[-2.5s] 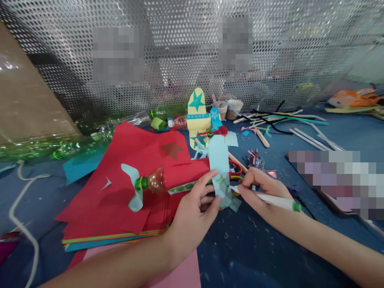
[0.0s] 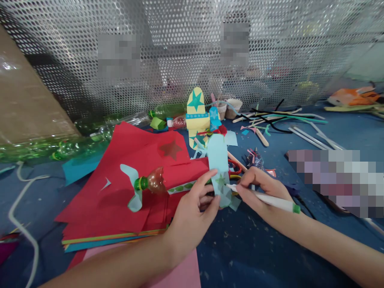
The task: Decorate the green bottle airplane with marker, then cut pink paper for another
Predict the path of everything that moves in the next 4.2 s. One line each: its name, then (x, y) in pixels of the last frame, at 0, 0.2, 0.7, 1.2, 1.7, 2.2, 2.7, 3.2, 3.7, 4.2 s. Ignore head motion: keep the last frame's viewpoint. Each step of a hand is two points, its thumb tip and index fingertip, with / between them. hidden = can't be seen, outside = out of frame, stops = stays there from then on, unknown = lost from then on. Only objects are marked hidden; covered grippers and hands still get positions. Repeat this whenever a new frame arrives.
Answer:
white marker with green end: (264, 198) (265, 197) (265, 198) (266, 196) (266, 196) (262, 198) (262, 198) (259, 201) (256, 202) (256, 203)
right hand: (236, 185)/(247, 192) (237, 185)/(248, 193) (236, 186)/(247, 194) (239, 184)/(249, 193) (239, 184)/(249, 192) (234, 186)/(245, 195) (235, 185)/(246, 194) (232, 191)/(239, 194) (231, 193)/(238, 199) (223, 195)/(231, 195)

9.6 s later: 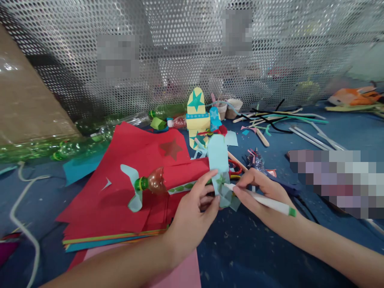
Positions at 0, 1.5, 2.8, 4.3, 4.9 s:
green bottle airplane with red wings and light blue tail: (180, 180) (181, 180) (182, 179) (203, 174) (206, 167)
white marker with green end: (260, 199) (266, 184) (268, 196) (254, 208) (250, 210)
left hand: (220, 197)/(218, 172) (219, 197)/(210, 169) (219, 197)/(212, 175) (190, 160)/(204, 187) (175, 163)/(161, 179)
right hand: (233, 188)/(241, 193) (243, 172)/(245, 170) (245, 182)/(252, 194) (228, 204)/(238, 195) (231, 197)/(231, 197)

